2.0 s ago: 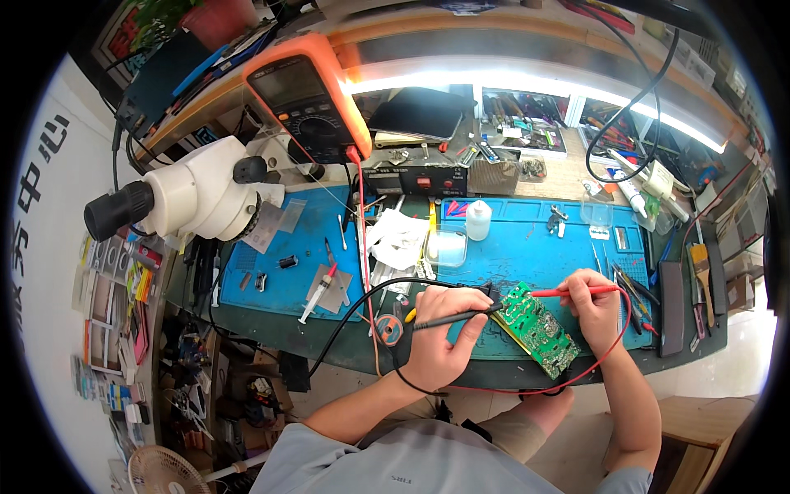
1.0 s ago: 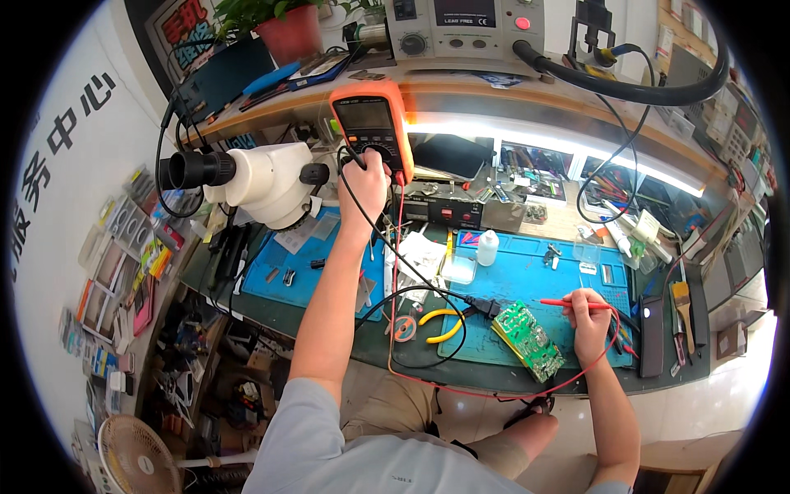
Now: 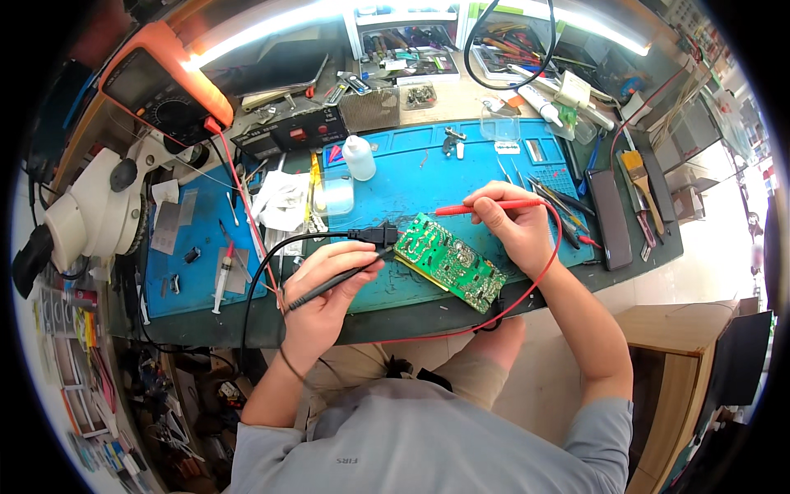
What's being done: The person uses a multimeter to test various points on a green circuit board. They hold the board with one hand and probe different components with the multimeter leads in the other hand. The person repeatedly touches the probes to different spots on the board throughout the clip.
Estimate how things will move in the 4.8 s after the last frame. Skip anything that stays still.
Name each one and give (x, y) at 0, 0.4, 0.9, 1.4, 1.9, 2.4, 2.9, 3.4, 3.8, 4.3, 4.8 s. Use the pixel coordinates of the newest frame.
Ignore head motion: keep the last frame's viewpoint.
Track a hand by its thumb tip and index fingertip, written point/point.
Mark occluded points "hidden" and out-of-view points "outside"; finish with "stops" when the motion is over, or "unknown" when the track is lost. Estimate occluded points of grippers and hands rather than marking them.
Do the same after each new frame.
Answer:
red multimeter probe: (486, 206) (486, 212) (483, 215) (483, 214) (487, 216) (487, 216) (483, 213) (548, 203) (602, 260) (609, 275) (589, 268)
black multimeter probe: (336, 280) (342, 265) (349, 266) (349, 265) (356, 266) (361, 263) (350, 268) (292, 364) (176, 132) (157, 131) hidden
left hand: (367, 275)/(371, 259) (376, 260)/(375, 244) (379, 260)/(379, 247) (383, 261)/(382, 247) (386, 262)/(387, 247) (388, 262)/(389, 246) (385, 261)/(384, 246) (292, 322)/(298, 313) (192, 115)/(200, 142) (190, 105)/(196, 123) (106, 422)/(120, 445)
right hand: (478, 201)/(468, 205) (475, 207)/(467, 215) (474, 208)/(463, 216) (472, 208)/(462, 216) (475, 208)/(468, 221) (475, 206)/(470, 222) (476, 205)/(467, 217) (558, 191)/(538, 196) (618, 250)/(594, 249) (620, 267)/(601, 266) (609, 262)/(583, 251)

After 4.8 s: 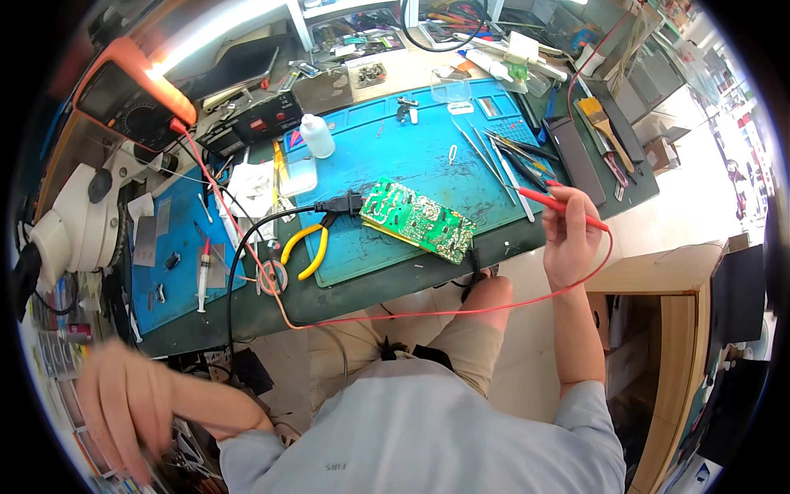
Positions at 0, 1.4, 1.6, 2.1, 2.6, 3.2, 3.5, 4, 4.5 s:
red multimeter probe: (562, 207) (500, 189) (509, 185) (513, 185) (513, 185) (512, 185) (514, 188) (502, 189) (504, 193)
black multimeter probe: hidden (336, 263) (337, 261) (319, 254) (320, 256) (324, 256) (332, 253) (339, 251) (350, 254)
left hand: (95, 412)/(110, 436) (363, 246)/(355, 229) (367, 245)/(356, 228) (344, 239)/(340, 224) (338, 243)/(340, 223) (348, 242)/(345, 225) (352, 242)/(352, 224) (366, 238)/(361, 224) (371, 245)/(367, 229)
right hand: (580, 198)/(552, 192) (486, 182)/(484, 180) (502, 177)/(489, 180) (513, 170)/(495, 180) (513, 169)/(494, 180) (511, 170)/(493, 181) (508, 171)/(496, 182) (505, 181)/(494, 185) (501, 175)/(499, 191)

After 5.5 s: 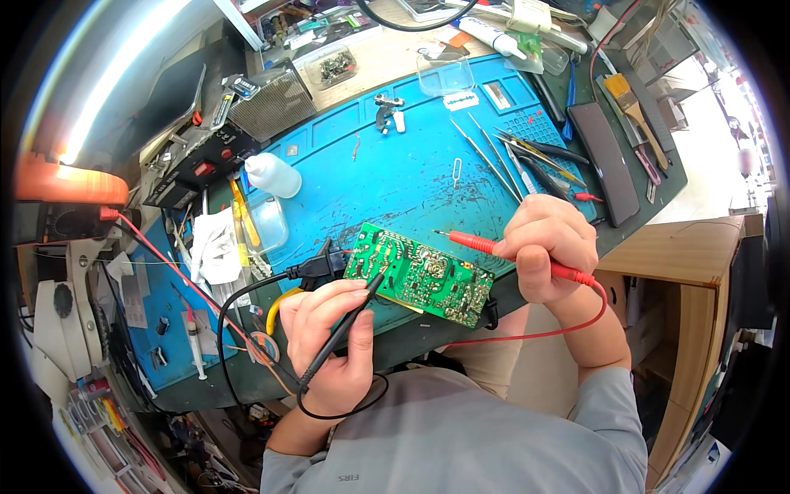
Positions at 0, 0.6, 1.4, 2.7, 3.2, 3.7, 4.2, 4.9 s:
red multimeter probe: (518, 256) (518, 256) (528, 239) (573, 236) (584, 251) (587, 254) (584, 259) (582, 261)
black multimeter probe: (343, 327) (342, 327) (329, 335) (342, 375) (369, 380) stops
left hand: (366, 310)/(362, 297) (367, 310)/(362, 295) (350, 315)/(345, 301) (359, 355)/(348, 344) (386, 356)/(377, 350) (383, 369)/(381, 361) (385, 365)/(382, 358) (383, 365)/(377, 354)
right hand: (505, 247)/(508, 249) (506, 246)/(508, 249) (519, 209)/(516, 231) (555, 225)/(571, 204) (591, 266)/(575, 224) (597, 275)/(584, 225) (599, 284)/(577, 235) (600, 287)/(569, 238)

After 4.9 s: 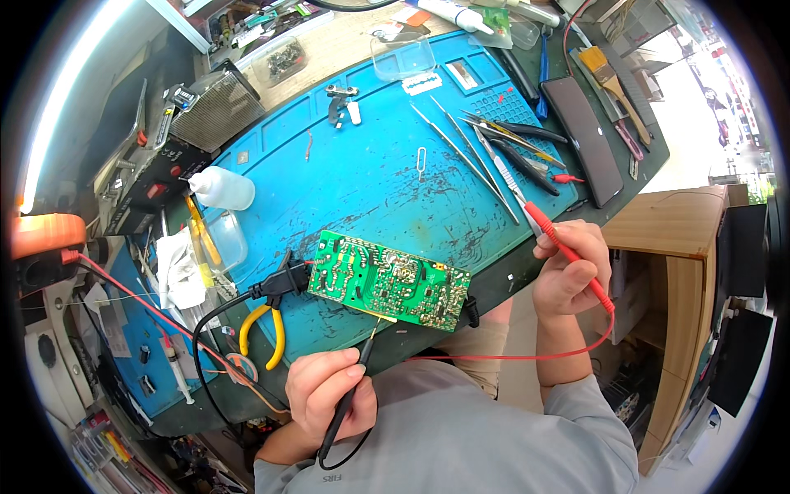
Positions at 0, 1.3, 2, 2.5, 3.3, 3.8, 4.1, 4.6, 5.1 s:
red multimeter probe: (568, 252) (568, 253) (569, 255) (558, 276) (549, 287) (557, 280) (558, 279) (554, 278) (558, 290)
black multimeter probe: (347, 398) (347, 395) (347, 397) (335, 384) (335, 385) (367, 400) (373, 396) (362, 405) (366, 402)
left hand: (364, 376)/(354, 368) (364, 370)/(354, 365) (366, 370)/(355, 365) (353, 360)/(341, 353) (355, 363)/(341, 353) (394, 380)/(381, 372) (389, 371)/(386, 364) (396, 381)/(370, 372) (405, 383)/(373, 367)
right hand: (589, 280)/(552, 226) (587, 272)/(551, 223) (587, 268)/(552, 224) (584, 267)/(533, 258) (573, 280)/(521, 272) (568, 261)/(528, 271) (572, 260)/(525, 269) (565, 255)/(522, 270) (551, 261)/(525, 280)

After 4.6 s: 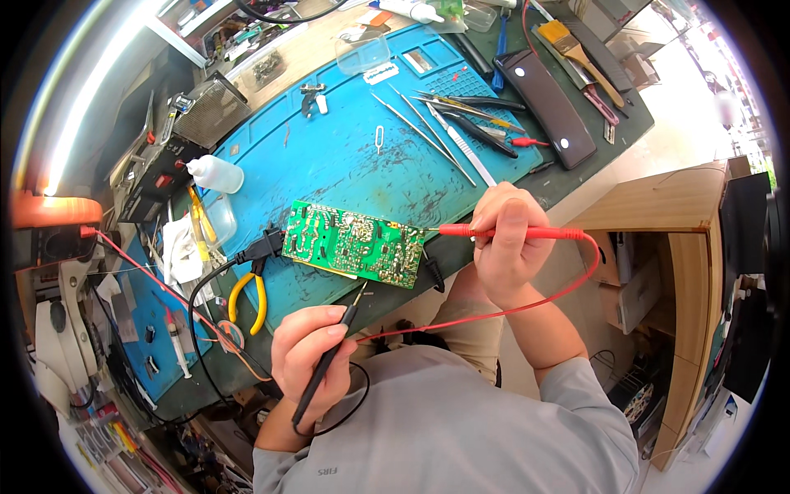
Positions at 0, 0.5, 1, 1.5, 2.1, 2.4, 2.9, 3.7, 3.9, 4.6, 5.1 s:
red multimeter probe: (510, 231) (515, 243) (510, 240) (522, 267) (483, 274) (477, 283) (517, 226) (498, 210) stops
black multimeter probe: (326, 361) (330, 358) (333, 358) (320, 351) (290, 352) (303, 364) (324, 355) (337, 355) (336, 352) (322, 347) (326, 358)
left hand: (359, 340)/(333, 327) (368, 342)/(337, 324) (369, 342)/(340, 325) (339, 339)/(308, 321) (296, 351)/(265, 338) (308, 354)/(273, 343) (345, 336)/(311, 321) (371, 329)/(342, 318) (370, 326)/(344, 315) (360, 316)/(340, 305) (357, 333)/(335, 318)
right hand: (514, 203)/(479, 228) (501, 211)/(482, 237) (493, 209)/(479, 234) (500, 271)/(504, 253) (489, 277)/(487, 278) (484, 287)/(481, 280) (483, 238)/(492, 212) (469, 193)/(466, 211) (471, 194)/(469, 212) stops

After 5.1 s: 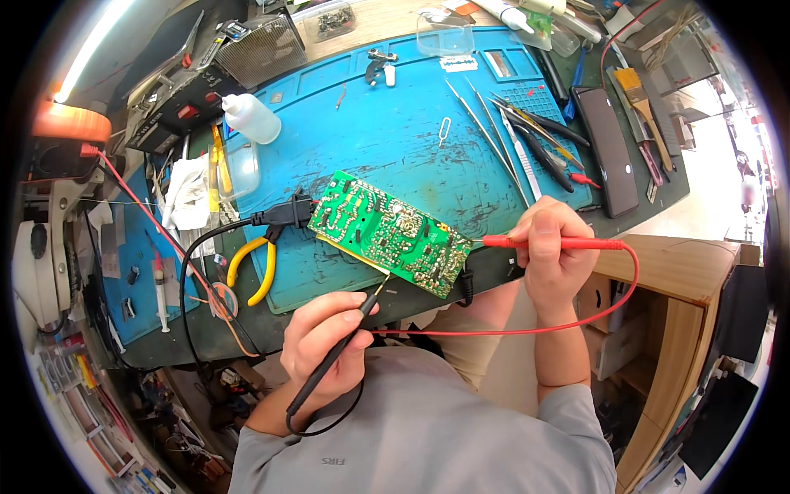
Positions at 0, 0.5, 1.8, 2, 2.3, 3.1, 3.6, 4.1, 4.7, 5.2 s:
black multimeter probe: (333, 352) (343, 346) (363, 338) (361, 338) (350, 344) (339, 339) (342, 339) (353, 333) (352, 333) (341, 335)
left hand: (373, 331)/(353, 311) (383, 322)/(363, 303) (397, 304)/(384, 295) (396, 302)/(383, 294) (393, 303)/(384, 293) (379, 303)/(362, 295) (380, 300)/(371, 292) (388, 299)/(374, 289) (386, 297)/(374, 287) (381, 296)/(370, 288)

